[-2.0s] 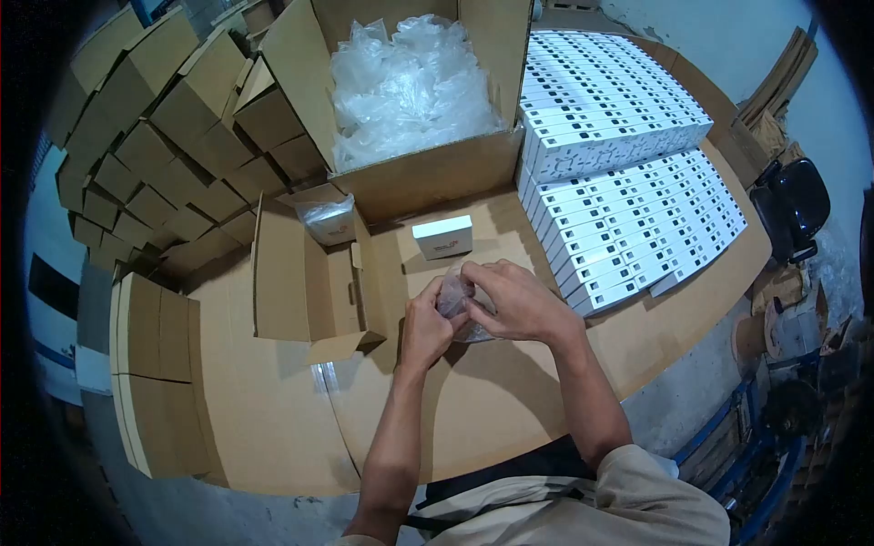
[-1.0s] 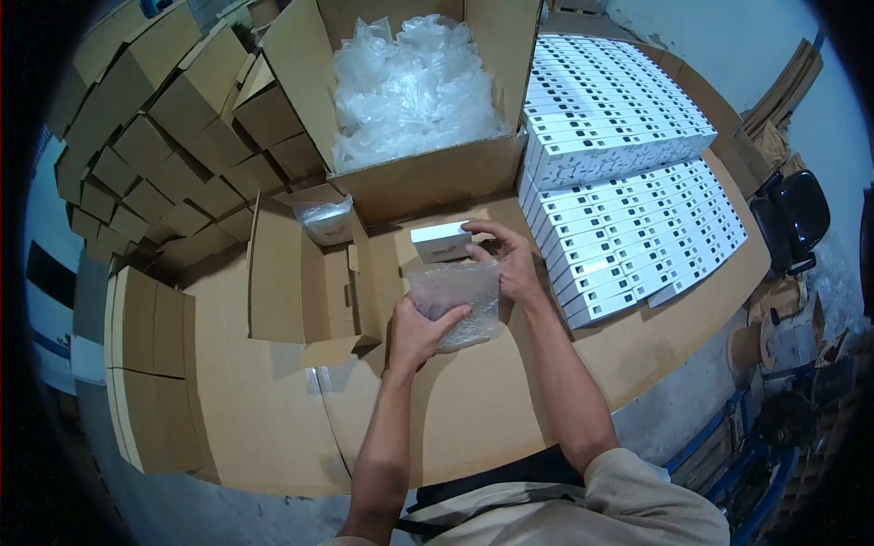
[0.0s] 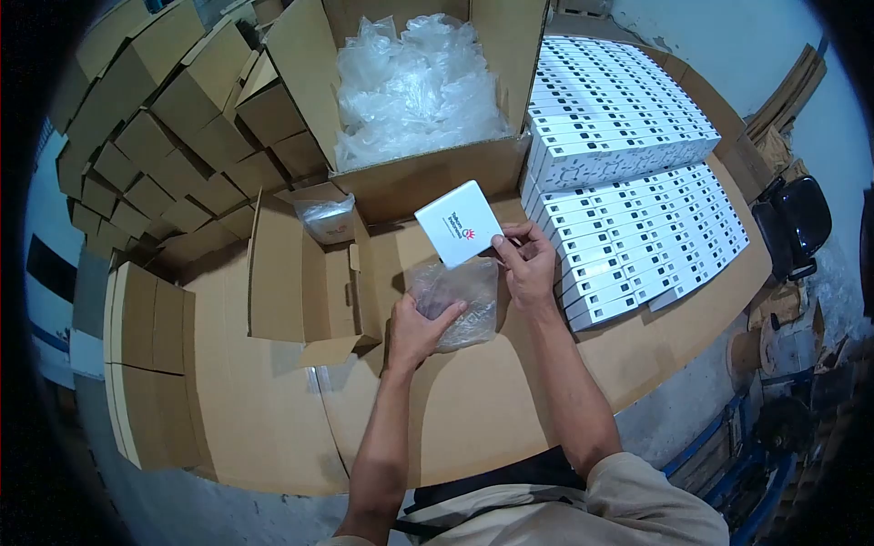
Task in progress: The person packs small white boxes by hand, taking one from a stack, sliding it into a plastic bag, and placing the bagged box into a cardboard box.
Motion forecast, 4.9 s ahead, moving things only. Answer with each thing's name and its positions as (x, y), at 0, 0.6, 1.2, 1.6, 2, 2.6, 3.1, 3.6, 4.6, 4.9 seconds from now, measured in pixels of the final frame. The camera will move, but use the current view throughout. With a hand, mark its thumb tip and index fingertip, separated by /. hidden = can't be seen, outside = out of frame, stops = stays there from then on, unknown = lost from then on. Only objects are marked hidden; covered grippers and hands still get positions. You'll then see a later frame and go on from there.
small white box with red logo: (459, 224) (464, 248) (464, 256) (458, 265) (443, 258) (447, 280) (449, 289) (448, 290) (450, 281) (451, 280)
clear plastic bag: (455, 302) (456, 307) (457, 309) (456, 312) (448, 305) (452, 301) (453, 297) (448, 285) (448, 274) (448, 275)
left hand: (463, 307)/(447, 291) (462, 309)/(444, 289) (463, 309)/(448, 290) (430, 283)/(439, 284) (417, 275)/(432, 275) (404, 271)/(419, 253) (408, 275)/(418, 247) (399, 276)/(407, 244) (432, 269)/(434, 262) (430, 265)/(432, 260)
right hand: (496, 237)/(502, 233) (503, 242)/(511, 235) (498, 241)/(503, 232) (486, 248)/(490, 233) (462, 288)/(466, 228) (469, 277)/(465, 249) (480, 257)/(472, 256) (476, 262)/(469, 258) (462, 272)/(462, 265) (466, 270)/(465, 266)

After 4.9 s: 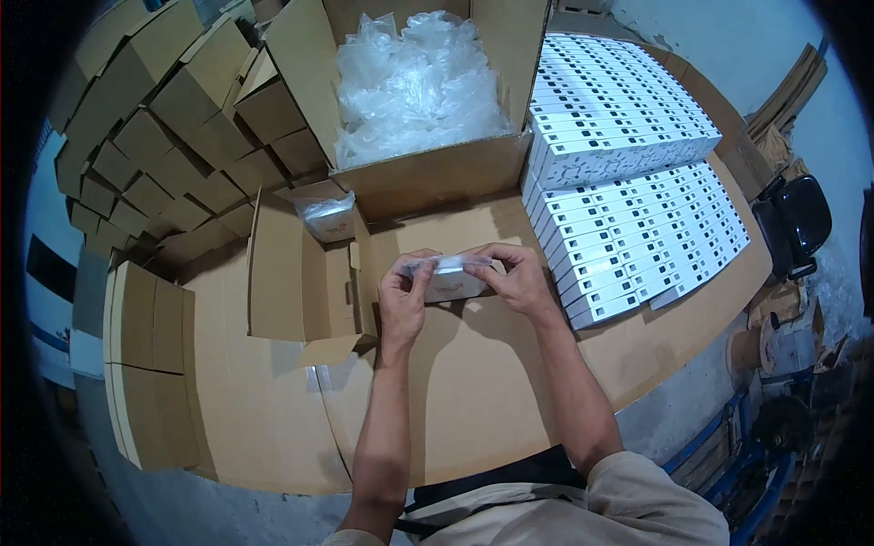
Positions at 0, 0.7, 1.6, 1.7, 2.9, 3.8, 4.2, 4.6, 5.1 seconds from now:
small white box with red logo: (452, 278) (451, 278) (453, 281) (453, 281) (453, 276) (443, 249) (334, 196) (316, 214) (314, 219)
clear plastic bag: (449, 273) (446, 273) (448, 279) (449, 278) (450, 274) (437, 246) (329, 195) (312, 213) (311, 218)
left hand: (431, 263)/(433, 258) (427, 261)/(415, 259) (430, 266)/(411, 256) (429, 269)/(407, 256) (447, 278)/(430, 250) (456, 378)/(433, 335) (452, 407)/(429, 365) (450, 407)/(427, 366) unknown
right hand: (467, 268)/(466, 264) (471, 291)/(460, 270) (471, 283)/(468, 261) (471, 282)/(470, 260) (477, 280)/(471, 254) (472, 256)/(474, 236) (378, 204)/(374, 181) (351, 212)/(339, 197) (341, 218)/(327, 206)

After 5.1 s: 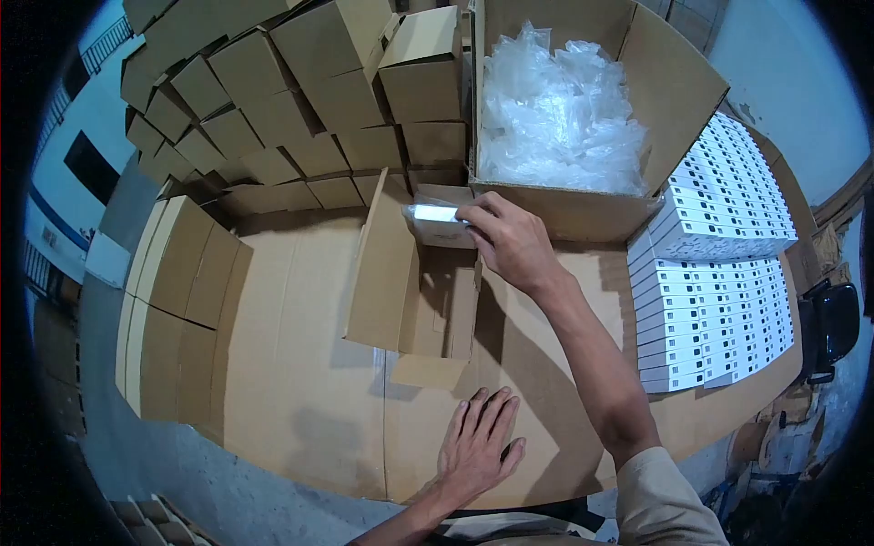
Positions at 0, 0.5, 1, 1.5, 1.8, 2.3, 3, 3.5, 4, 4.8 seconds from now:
small white box with red logo: (717, 381) (717, 381) (717, 381) (717, 381) (717, 381) (717, 381) (722, 392) (710, 417) (640, 390) (561, 285)
right hand: (473, 232)/(463, 216) (471, 237)/(471, 227) (487, 252)/(477, 217) (681, 375)/(701, 338) (728, 413)/(745, 388) (729, 409)/(744, 381) (728, 409)/(742, 393) (713, 429)/(726, 415) (648, 405)/(665, 384) (582, 307)/(591, 285)

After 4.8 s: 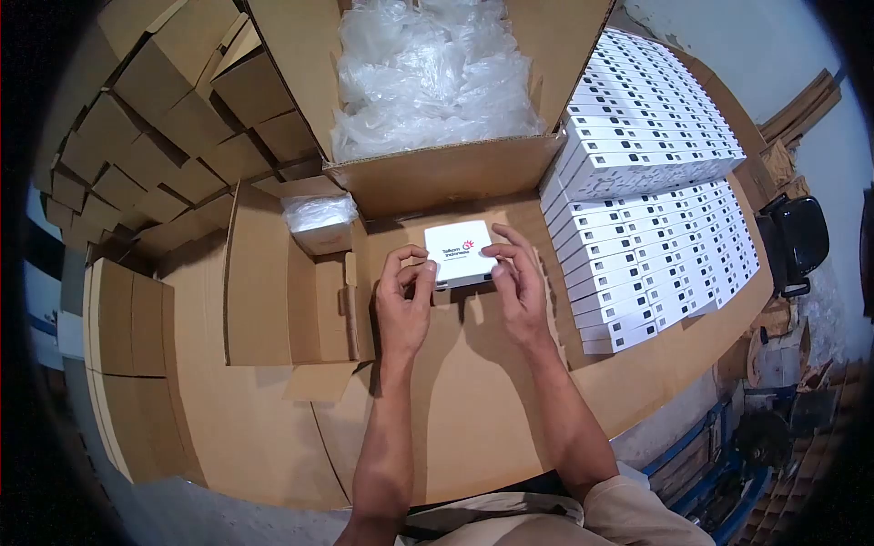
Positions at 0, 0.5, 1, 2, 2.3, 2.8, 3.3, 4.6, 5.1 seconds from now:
clear plastic bag: hidden hidden hidden hidden (448, 64) (424, 39) (428, 196) (464, 307) (465, 313)
left hand: (428, 264)/(422, 256) (432, 276)/(419, 249) (429, 278)/(419, 253) (491, 85)/(485, 66) (454, 63)/(446, 57) (449, 21)/(436, 28) (431, 164)/(422, 163) (426, 296)/(438, 306) (419, 293)/(426, 306)
right hand: (485, 276)/(489, 249) (486, 267)/(498, 234) (487, 272)/(493, 242) (508, 268)/(509, 237) (507, 268)/(509, 236) (506, 272)/(509, 241) (511, 283)/(515, 259) (486, 315)/(495, 298) (496, 307)/(496, 305)

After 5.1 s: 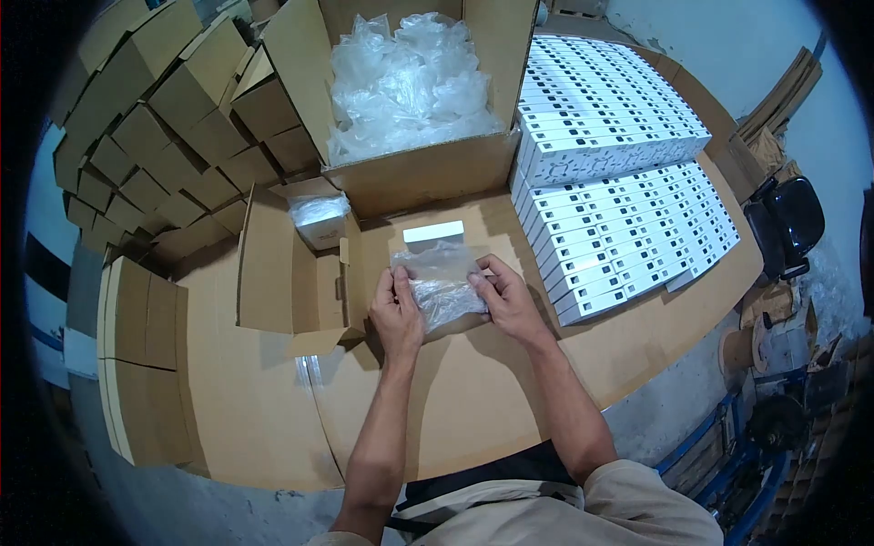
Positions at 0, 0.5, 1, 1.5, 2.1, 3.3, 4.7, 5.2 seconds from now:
clear plastic bag: (441, 285) (464, 298) (465, 295) (448, 302) (458, 293) (451, 310) stops
left hand: (400, 267)/(408, 281) (428, 279)/(427, 284) (427, 278)/(424, 270) (421, 272)/(417, 277) (431, 278)/(431, 286) (445, 284)/(439, 283) (463, 316)/(453, 297) (458, 316)/(448, 301)
right hand: (469, 280)/(469, 279) (481, 269)/(480, 261) (503, 258)/(506, 240) (476, 269)/(474, 268) (498, 261)/(498, 262) (470, 276)/(474, 262) (460, 298)/(454, 286) (451, 298)/(432, 279)

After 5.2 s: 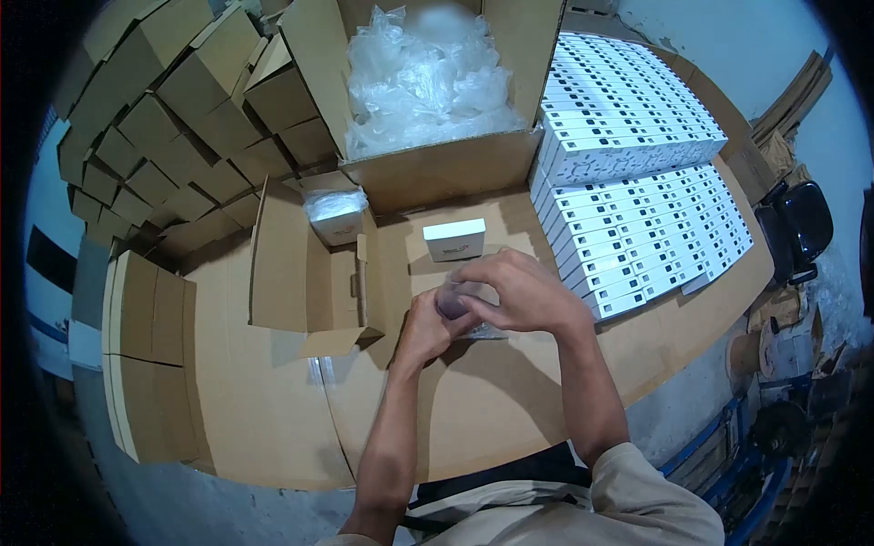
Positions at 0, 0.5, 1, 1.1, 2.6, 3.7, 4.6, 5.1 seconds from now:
small white box with red logo: (455, 240) (455, 240) (455, 237) (454, 238) (481, 235) (465, 253) (450, 261) (458, 283)
clear plastic bag: (466, 307) (472, 290) (464, 288) (464, 287) (464, 291) (458, 296) (458, 292) (459, 281)
left hand: (477, 316)/(467, 301) (480, 315)/(468, 300) (473, 307)/(458, 292) (473, 307)/(457, 292) (472, 306)/(455, 287) (444, 273)/(446, 270) (407, 261)/(431, 258) (412, 257)/(436, 245)
right hand: (473, 298)/(455, 279) (490, 247)/(482, 225) (483, 248)/(481, 222) (479, 248)/(479, 222) (519, 233)/(525, 221) (492, 245)/(497, 226) (472, 276)/(472, 228) (482, 262)/(481, 256)

